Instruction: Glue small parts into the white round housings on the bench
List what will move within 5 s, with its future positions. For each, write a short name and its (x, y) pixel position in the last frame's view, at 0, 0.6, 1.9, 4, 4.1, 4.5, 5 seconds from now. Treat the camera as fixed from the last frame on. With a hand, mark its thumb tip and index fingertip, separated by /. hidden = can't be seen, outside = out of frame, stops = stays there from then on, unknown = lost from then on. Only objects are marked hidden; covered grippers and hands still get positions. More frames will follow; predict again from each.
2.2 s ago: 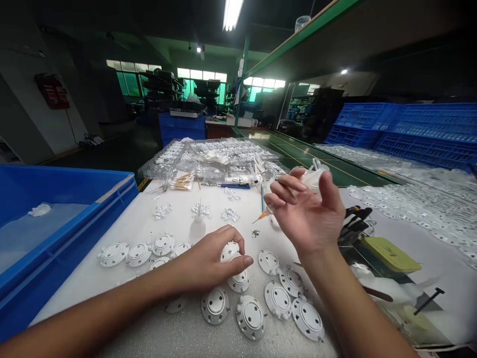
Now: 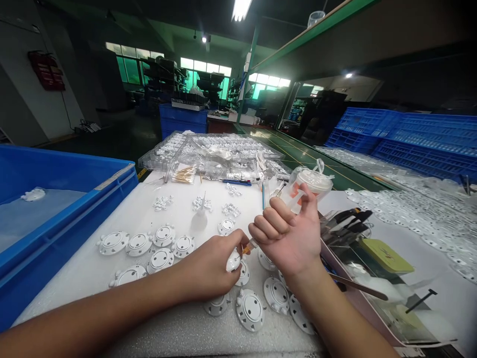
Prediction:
white round housing: (234, 261) (234, 261) (234, 263) (234, 263) (234, 262) (233, 262) (216, 227)
glue syringe with orange tip: (272, 225) (270, 224) (268, 226) (307, 256) (354, 267) (309, 184) (247, 212)
left hand: (236, 267)/(248, 257) (236, 268)/(245, 258) (236, 270)/(245, 259) (239, 271)/(249, 256) (237, 270)/(248, 253) (237, 269)/(250, 254) (235, 225)/(231, 202)
right hand: (302, 183)/(295, 224) (299, 183)/(291, 225) (296, 185)/(291, 223) (362, 241)/(302, 265) unknown

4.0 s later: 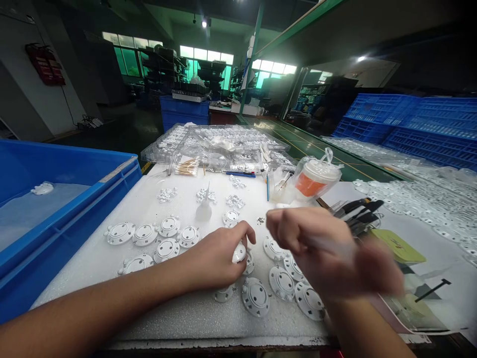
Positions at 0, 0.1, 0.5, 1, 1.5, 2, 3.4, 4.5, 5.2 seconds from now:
white round housing: (239, 253) (239, 251) (239, 252) (221, 218) (209, 208) (213, 220) (233, 245) stops
glue syringe with orange tip: (320, 244) (375, 255) (320, 171) (252, 203) (264, 200) stops
metal tweezers: (358, 272) (358, 272) (358, 272) (358, 272) (358, 272) (347, 274) (290, 229) (285, 230) (284, 231)
left hand: (244, 260)/(254, 246) (242, 259)/(254, 243) (242, 259)/(255, 244) (240, 215)/(236, 192) (231, 203)/(224, 180) (238, 213)/(232, 189) (247, 244)/(250, 224) (249, 247)/(252, 225) (250, 248)/(252, 225)

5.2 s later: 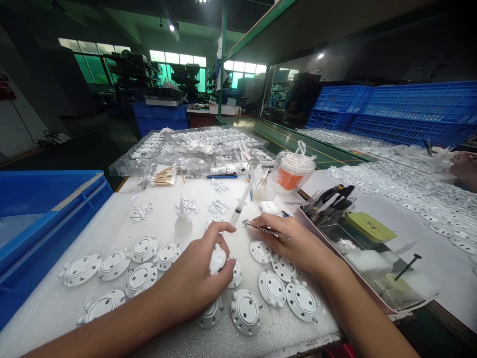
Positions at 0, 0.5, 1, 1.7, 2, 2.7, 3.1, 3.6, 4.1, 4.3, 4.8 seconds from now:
white round housing: (217, 260) (218, 260) (218, 261) (218, 261) (219, 261) (219, 261) (216, 253) stops
metal tweezers: (268, 231) (268, 231) (268, 232) (267, 232) (267, 232) (268, 232) (282, 213) (242, 207) (233, 219) stops
left hand: (233, 258)/(234, 231) (234, 259)/(235, 232) (233, 259)/(234, 232) (234, 259)/(235, 232) (234, 260)/(235, 233) (233, 262)/(236, 233) (227, 251)/(229, 226) (224, 250)/(226, 219) (223, 253)/(225, 215) stops
right hand: (257, 232)/(253, 232) (256, 232)/(252, 231) (256, 232)/(252, 232) (255, 232)/(252, 231) (256, 232)/(253, 232) (255, 232)/(253, 232) (264, 215)/(262, 221) (234, 208)/(228, 225) (229, 216)/(233, 225) stops

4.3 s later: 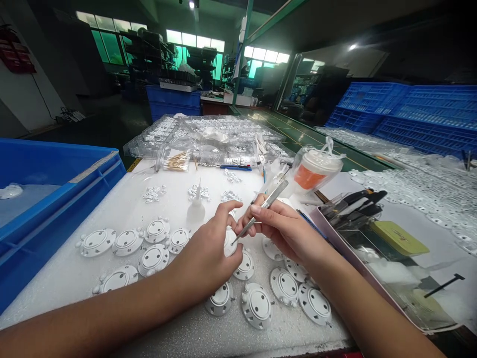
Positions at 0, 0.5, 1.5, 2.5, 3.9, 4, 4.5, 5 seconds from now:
white round housing: (230, 242) (230, 242) (231, 243) (231, 242) (228, 239) (227, 236) (225, 231) (215, 223)
metal tweezers: (260, 212) (260, 212) (271, 206) (263, 209) (278, 205) (281, 203) (276, 199) (285, 191)
left hand: (238, 245)/(243, 206) (239, 245)/(242, 207) (238, 245)/(244, 207) (239, 245)/(243, 208) (239, 238)/(237, 207) (241, 237)/(238, 206) (245, 231)/(238, 200) (237, 217)/(230, 200)
right hand: (250, 209)/(251, 218) (249, 210)/(252, 218) (270, 195)/(270, 208) (252, 207)/(253, 220) (263, 207)/(261, 213) (267, 206)/(262, 207) (270, 197)/(266, 198) (278, 189)/(270, 192)

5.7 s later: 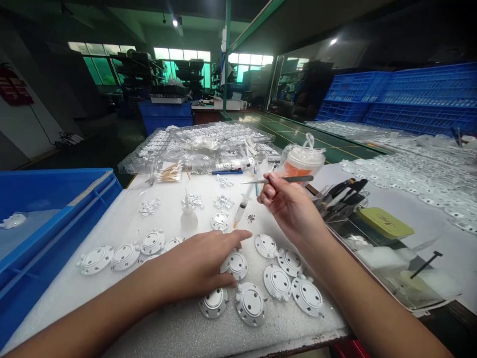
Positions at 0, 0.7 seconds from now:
white round housing: (236, 266) (232, 246)
left hand: (234, 280)/(250, 237) (237, 259)/(240, 224)
right hand: (270, 175)/(265, 179) (282, 172)/(273, 176)

